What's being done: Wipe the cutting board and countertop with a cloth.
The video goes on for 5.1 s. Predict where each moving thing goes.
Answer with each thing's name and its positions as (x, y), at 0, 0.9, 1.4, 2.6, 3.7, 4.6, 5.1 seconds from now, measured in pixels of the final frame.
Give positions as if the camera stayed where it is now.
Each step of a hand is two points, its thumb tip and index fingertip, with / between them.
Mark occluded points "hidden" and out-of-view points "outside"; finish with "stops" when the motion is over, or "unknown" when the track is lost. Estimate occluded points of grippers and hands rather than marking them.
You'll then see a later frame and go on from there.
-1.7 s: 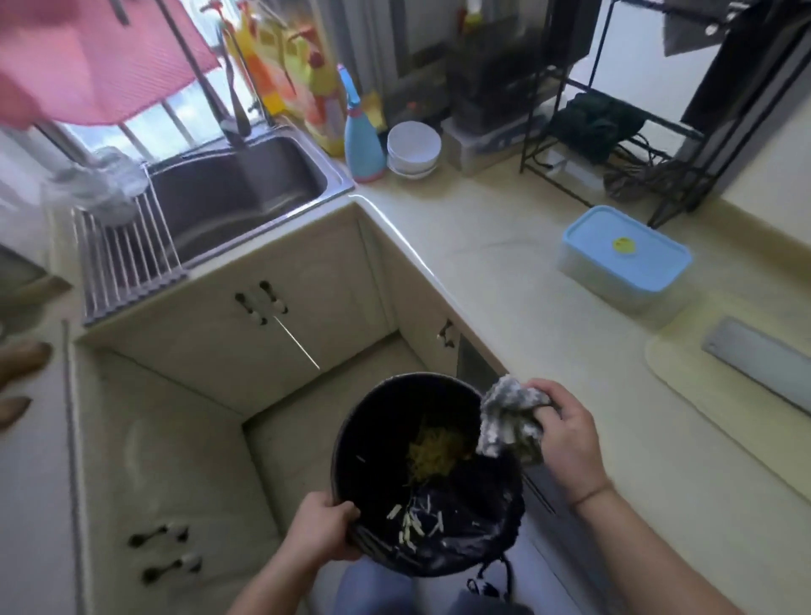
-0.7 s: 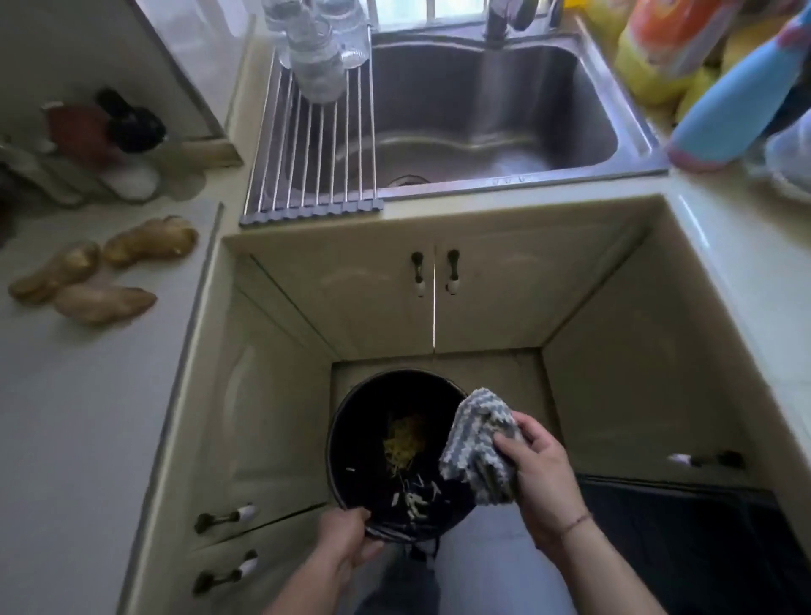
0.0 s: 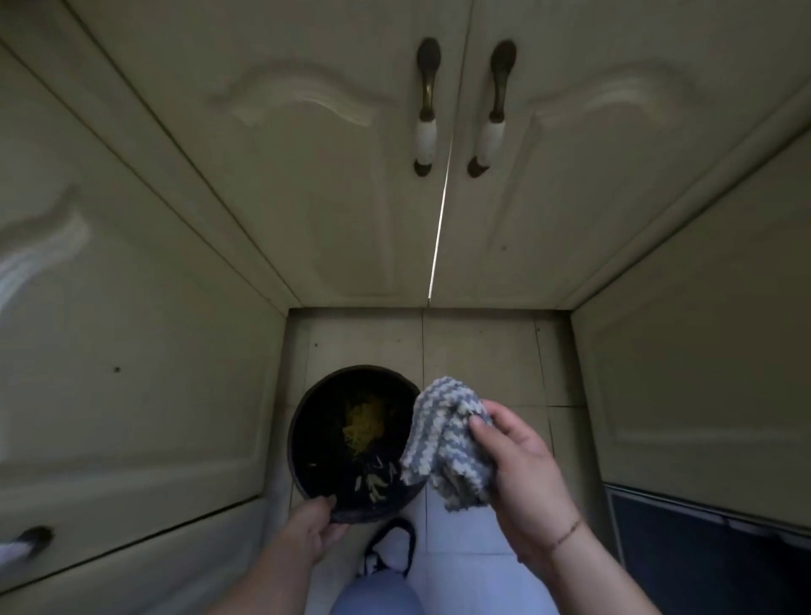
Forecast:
black trash bin with liner: (357, 443) (358, 373) stops
grey and white striped cloth: (449, 441) hidden hidden outside outside outside outside

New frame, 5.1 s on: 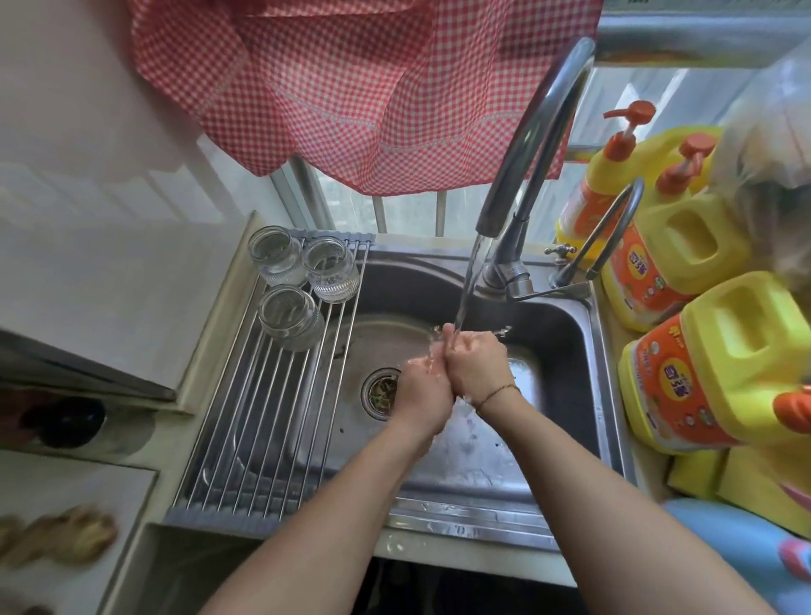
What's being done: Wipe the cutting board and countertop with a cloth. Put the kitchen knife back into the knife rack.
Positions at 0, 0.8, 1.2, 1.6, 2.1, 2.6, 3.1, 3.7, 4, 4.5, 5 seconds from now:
grey and white striped cloth: (446, 368) (442, 370) (434, 370) (441, 399) (428, 422) (410, 446) (357, 483) (326, 478) (275, 444) (256, 434) hidden
left hand: (440, 337)/(468, 366) (439, 380)/(439, 363) (429, 381)/(436, 350) (441, 382)/(450, 393) (420, 368)/(424, 399) (402, 396)/(394, 416) (345, 433)/(365, 430) (284, 432)/(287, 443) (238, 428)/(226, 403) (281, 467)/(272, 442) outside
right hand: (445, 325)/(447, 364) (574, 277)/(569, 290) (551, 297)/(553, 286) (437, 388)/(451, 380) (431, 380)/(427, 427) (420, 442)/(424, 451) (378, 462)/(365, 461) (364, 434)/(364, 401) (312, 443)/(323, 399) (360, 539)/(361, 498) outside

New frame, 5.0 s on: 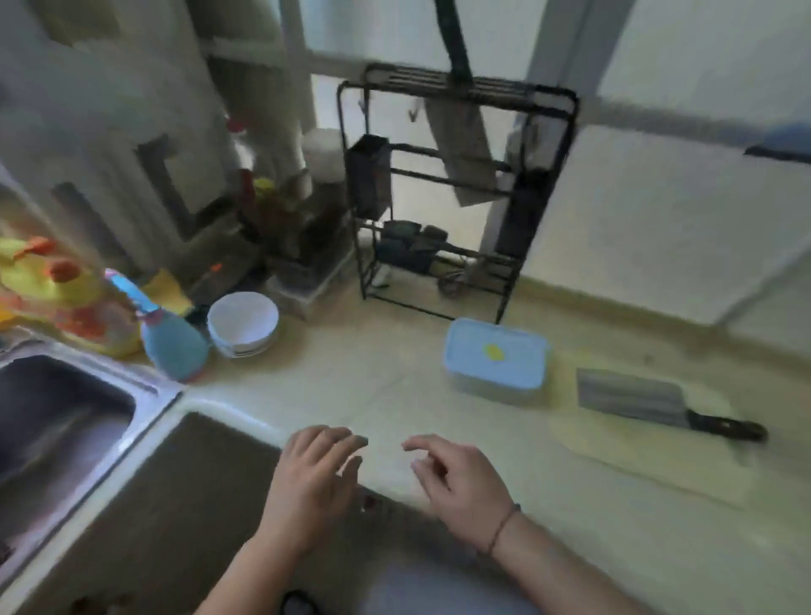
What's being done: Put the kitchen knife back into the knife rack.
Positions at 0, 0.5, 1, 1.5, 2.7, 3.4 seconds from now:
cleaver with brown wooden handle: (656, 403) (656, 403) (662, 421) (747, 344) (506, 44) (460, 139)
left hand: (354, 455)/(362, 440) (664, 443)/(661, 431) (731, 437)/(723, 422) (791, 351)/(793, 340) outside (470, 28)/(476, 36)
right hand: (411, 461)/(398, 453) (740, 482)/(736, 464) (738, 486)/(739, 452) outside outside (479, 5)/outside

